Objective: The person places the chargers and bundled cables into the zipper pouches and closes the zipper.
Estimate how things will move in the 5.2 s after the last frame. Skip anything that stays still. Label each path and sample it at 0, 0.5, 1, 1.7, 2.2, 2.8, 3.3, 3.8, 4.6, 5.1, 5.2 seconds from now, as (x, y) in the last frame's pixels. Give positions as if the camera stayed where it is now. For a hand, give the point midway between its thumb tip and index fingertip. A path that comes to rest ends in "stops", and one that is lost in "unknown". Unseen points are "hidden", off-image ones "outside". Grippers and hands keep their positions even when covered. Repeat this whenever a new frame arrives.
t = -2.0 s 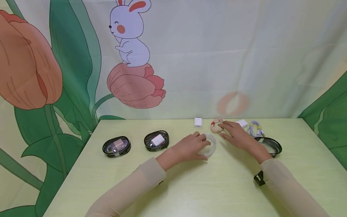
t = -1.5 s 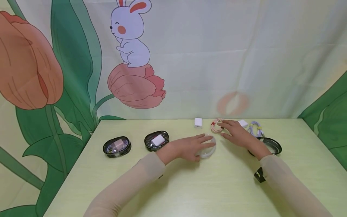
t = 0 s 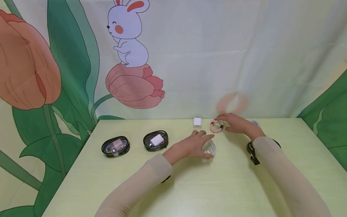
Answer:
coiled pink cable with red tie: (216, 126) (216, 125) (215, 126) (212, 127) (215, 129) (212, 145) (211, 146) (207, 146) (204, 146) stops
right hand: (211, 122) (208, 123) (207, 125) (205, 126) (208, 129) (205, 142) (206, 143) (201, 141) (203, 144) (202, 147) (202, 148)

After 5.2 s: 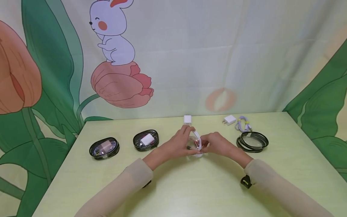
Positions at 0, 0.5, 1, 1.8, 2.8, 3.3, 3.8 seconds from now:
clear zipper pouch with white trim: (194, 144) (193, 145) (191, 146) (190, 146) (189, 144) stops
coiled pink cable with red tie: (195, 144) (192, 145) (189, 146) (188, 146) (187, 144) stops
white charger: (188, 120) (188, 120) (188, 120) (187, 119) (187, 120) (191, 118) (195, 122)
left hand: (191, 137) (189, 138) (186, 138) (186, 138) (184, 137) stops
right hand: (193, 145) (195, 134) (193, 120) (183, 117) (183, 119) (185, 118) (190, 121)

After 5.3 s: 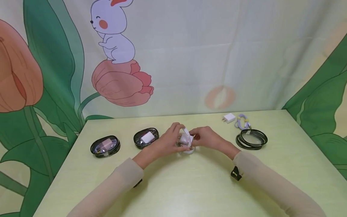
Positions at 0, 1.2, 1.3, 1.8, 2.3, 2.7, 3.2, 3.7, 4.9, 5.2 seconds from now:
coiled pink cable with red tie: (182, 143) hidden hidden hidden (188, 146) hidden hidden hidden hidden hidden
left hand: (182, 135) (186, 137) (187, 137) (187, 140) (182, 138) (185, 138) stops
right hand: (183, 137) (190, 131) (192, 129) (191, 130) (194, 132) (192, 145) (191, 144) (191, 143) (192, 142) (195, 139)

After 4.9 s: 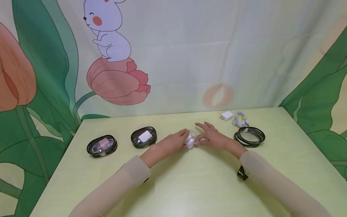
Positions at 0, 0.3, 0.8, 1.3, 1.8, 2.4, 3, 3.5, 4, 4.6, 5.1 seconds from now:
clear zipper pouch with white trim: (189, 139) (189, 140) (189, 140) (188, 142) (182, 138) (182, 139) (185, 139) (187, 137) (185, 138) (180, 138) (181, 135)
white charger: (189, 138) (189, 139) (189, 140) (186, 142) hidden hidden hidden (186, 134) hidden hidden (181, 130)
right hand: (190, 140) (193, 138) (192, 141) (192, 137) (186, 144) (187, 135) (187, 140) (190, 139) (190, 139) (186, 141) (183, 140)

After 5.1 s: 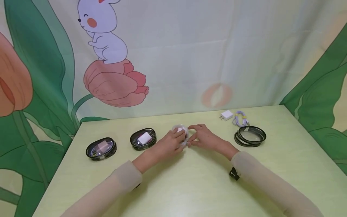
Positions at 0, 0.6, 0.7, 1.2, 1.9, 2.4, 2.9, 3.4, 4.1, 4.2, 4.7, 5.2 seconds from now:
white charger: (181, 131) (181, 132) (181, 132) (185, 135) (185, 136) (183, 136) stops
clear zipper pouch with black trim: (250, 136) (250, 136) (250, 136) (250, 136) (250, 136) (250, 136) (250, 136) (250, 136) (250, 136) (250, 137) (250, 138) (245, 142)
left hand: (180, 136) (177, 138) (175, 138) (179, 135) (181, 134) (195, 133) (208, 134) (220, 136) (230, 136) (231, 136) (230, 138) (231, 144)
right hand: (183, 141) (185, 140) (188, 138) (198, 131) (200, 129) (212, 122) (228, 118) (237, 120) (242, 124) (242, 124) (241, 126) (234, 130)

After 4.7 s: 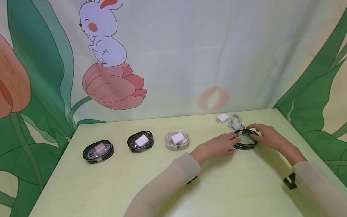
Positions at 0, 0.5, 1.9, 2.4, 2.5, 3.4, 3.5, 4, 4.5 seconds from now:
clear zipper pouch with black trim: (245, 139) (240, 143) (235, 146) (226, 138) (225, 138) (228, 141) (229, 141) (226, 139) (226, 137)
left hand: (226, 141) (227, 146) (223, 140) (215, 135) (215, 133) (220, 137) (222, 138) (221, 135) (220, 133)
right hand: (236, 129) (230, 132) (231, 121) (223, 121) (224, 120) (227, 121) (227, 121) (229, 122) (223, 126)

